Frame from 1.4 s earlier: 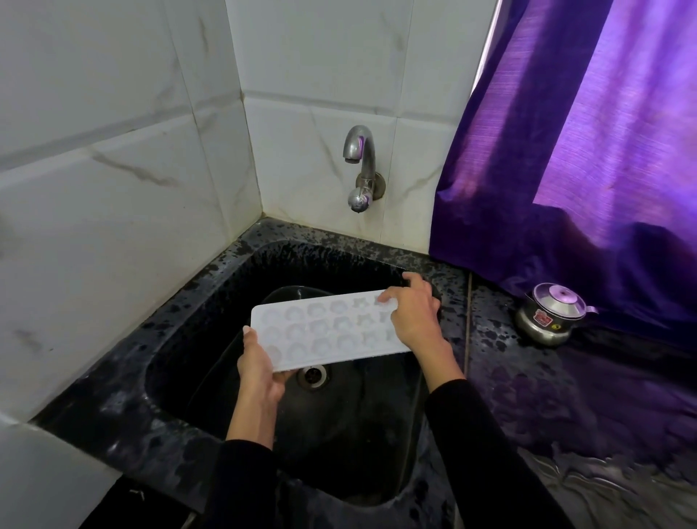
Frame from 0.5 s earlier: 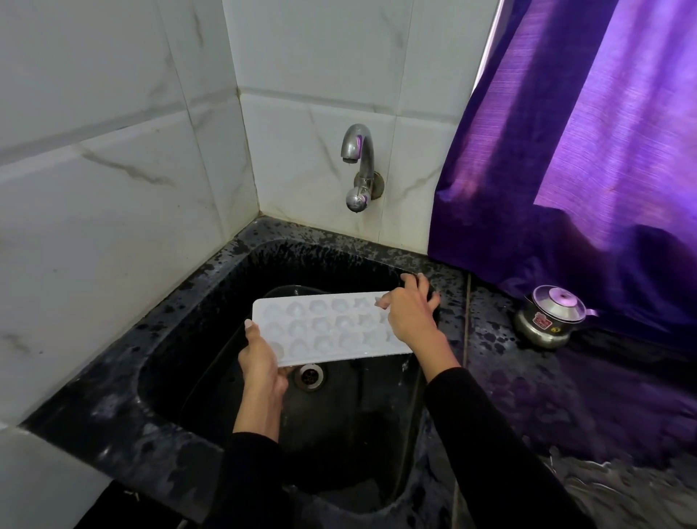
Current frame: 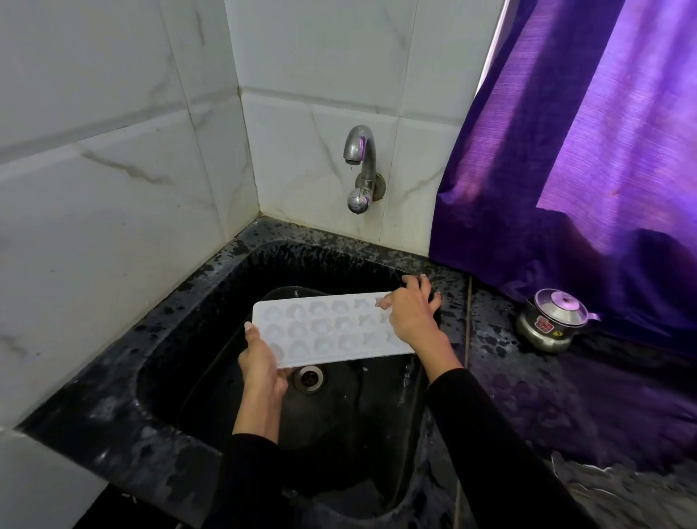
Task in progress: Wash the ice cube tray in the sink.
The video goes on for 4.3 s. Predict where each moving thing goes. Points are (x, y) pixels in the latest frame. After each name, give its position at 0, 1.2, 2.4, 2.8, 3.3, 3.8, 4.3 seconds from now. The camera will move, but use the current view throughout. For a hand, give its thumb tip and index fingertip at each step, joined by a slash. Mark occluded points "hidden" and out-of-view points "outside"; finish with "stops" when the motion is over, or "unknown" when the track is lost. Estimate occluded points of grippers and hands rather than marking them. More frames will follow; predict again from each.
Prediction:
right hand: (399, 313)/(380, 301) (382, 314)/(361, 310) (375, 316)/(343, 310) (369, 315)/(339, 306) (369, 314)/(340, 309) (351, 315)/(326, 303) (356, 315)/(326, 309)

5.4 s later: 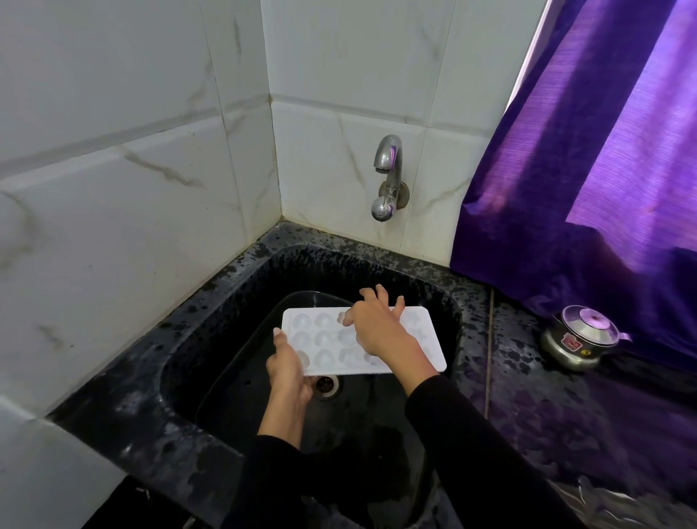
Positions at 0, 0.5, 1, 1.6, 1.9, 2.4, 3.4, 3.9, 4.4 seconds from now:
white plastic ice cube tray: (360, 340) (364, 342) (365, 344) (361, 345) (364, 344) (363, 341) (363, 346) (364, 348) (343, 339)
left hand: (282, 326)/(305, 340) (286, 329)/(306, 344) (285, 332)/(310, 345) (282, 335)/(302, 349) (286, 334)/(306, 347) (282, 333)/(304, 345) (283, 335)/(305, 346) (283, 335)/(303, 347) (262, 332)/(285, 341)
right hand: (377, 330)/(344, 317) (356, 329)/(327, 315) (358, 330)/(326, 321) (354, 337)/(321, 322) (353, 335)/(319, 320) (347, 333)/(314, 312) (333, 337)/(300, 325) (333, 341)/(296, 322) (428, 332)/(395, 309)

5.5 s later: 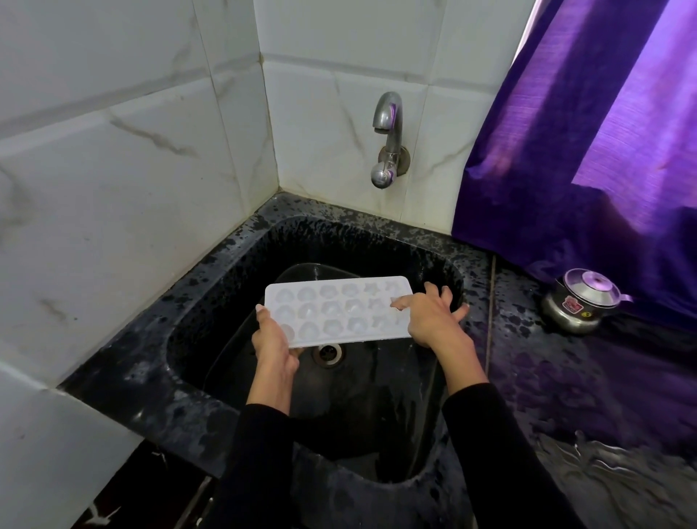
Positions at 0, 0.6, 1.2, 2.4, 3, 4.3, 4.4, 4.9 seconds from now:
white plastic ice cube tray: (344, 311) (350, 311) (350, 312) (350, 310) (354, 310) (360, 312) stops
left hand: (266, 302)/(285, 311) (272, 302)/(293, 312) (271, 301)/(294, 310) (272, 302)/(293, 312) (275, 302)/(296, 312) (280, 303)/(303, 315) stops
right hand: (433, 324)/(394, 299) (431, 314)/(402, 295) (411, 319)/(377, 305) (411, 322)/(378, 300) (399, 323)/(356, 303) (383, 322)/(343, 301) stops

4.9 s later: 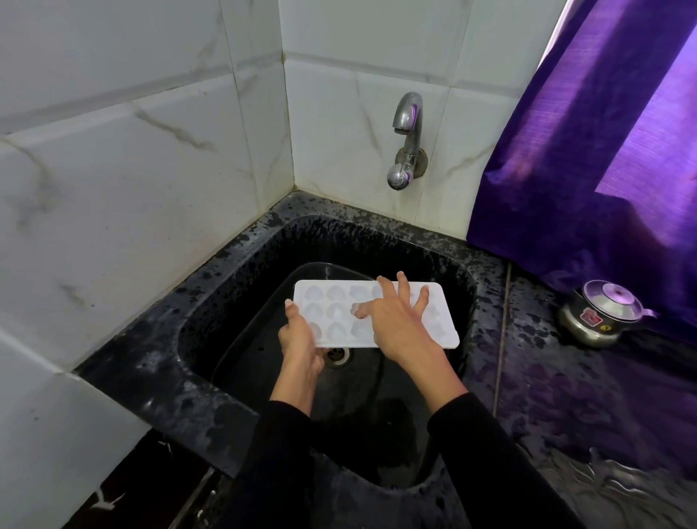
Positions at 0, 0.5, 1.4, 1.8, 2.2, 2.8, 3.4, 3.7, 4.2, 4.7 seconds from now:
white plastic ice cube tray: (374, 313) (378, 314) (379, 312) (381, 312) (380, 312) (379, 310) (377, 311) (379, 310) (361, 305) (348, 301)
left hand: (293, 300)/(315, 313) (296, 299)/(319, 313) (298, 298)/(319, 310) (299, 298)/(323, 311) (297, 299)/(321, 312) (296, 299)/(318, 311) (293, 299)/(315, 311) (295, 299)/(311, 310) (280, 295)/(301, 303) (270, 294)/(290, 300)
right hand: (397, 326)/(353, 303) (395, 324)/(358, 308) (375, 320)/(338, 308) (380, 318)/(341, 305) (379, 321)/(338, 308) (342, 326)/(310, 305) (344, 325)/(311, 307) (339, 325)/(307, 305) (423, 302)/(388, 283) (434, 325)/(408, 306)

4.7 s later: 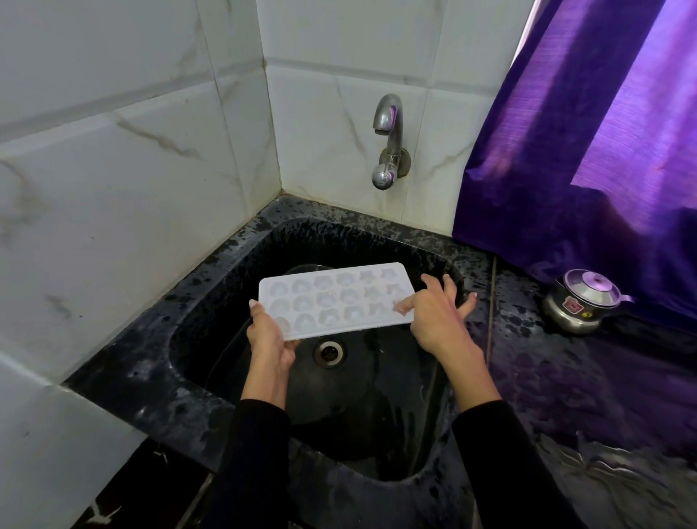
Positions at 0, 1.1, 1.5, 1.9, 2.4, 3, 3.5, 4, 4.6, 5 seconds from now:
white plastic ice cube tray: (338, 300) (343, 302) (342, 303) (347, 308) (348, 307) (348, 305) (351, 309) (355, 311) (356, 310) (361, 310)
left hand: (260, 297)/(281, 302) (264, 297)/(285, 306) (264, 298)/(284, 306) (268, 302)/(289, 310) (270, 300)/(289, 309) (270, 298)/(291, 306) (271, 301)/(292, 310) (276, 303)/(296, 312) (277, 302)/(296, 312) (281, 302)/(303, 312)
right hand: (422, 319)/(397, 303) (422, 327)/(387, 307) (412, 331)/(375, 310) (413, 335)/(382, 317) (407, 333)/(385, 322) (398, 325)/(365, 310) (396, 332)/(362, 325) (400, 332)/(368, 326) (400, 333)/(370, 320) (385, 339)/(346, 323)

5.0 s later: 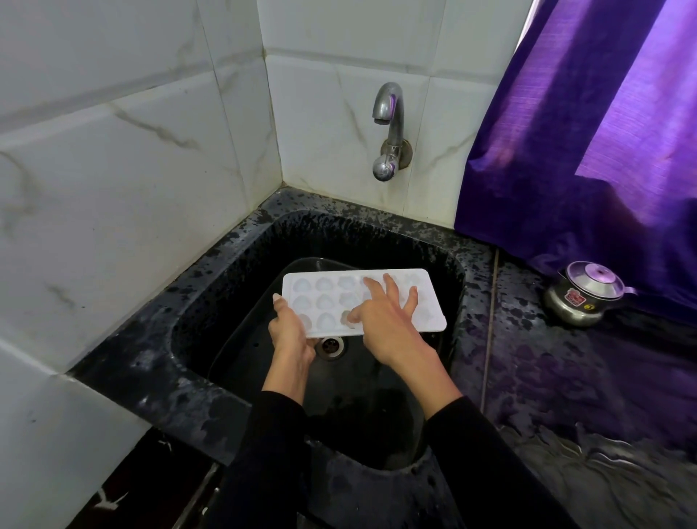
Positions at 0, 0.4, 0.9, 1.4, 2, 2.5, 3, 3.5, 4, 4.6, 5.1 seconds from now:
white plastic ice cube tray: (360, 302) (360, 304) (360, 303) (362, 303) (365, 303) (360, 301) (365, 302) (363, 303) (362, 301) (374, 309) (381, 305)
left hand: (281, 293)/(303, 303) (280, 294)/(302, 305) (280, 294)/(301, 305) (281, 294)/(303, 305) (282, 295)/(306, 305) (277, 295)/(300, 305) (282, 294)/(307, 304) (281, 296)/(307, 306) (280, 292)/(302, 303) (289, 308)/(320, 307) (334, 335)/(343, 336)
right hand: (384, 331)/(345, 315) (384, 331)/(348, 318) (383, 333)/(345, 316) (382, 333)/(345, 319) (360, 330)/(319, 313) (355, 330)/(317, 315) (341, 332)/(305, 315) (326, 335)/(295, 318) (364, 308)/(348, 264) (439, 285)/(435, 293) (424, 261)/(434, 253)

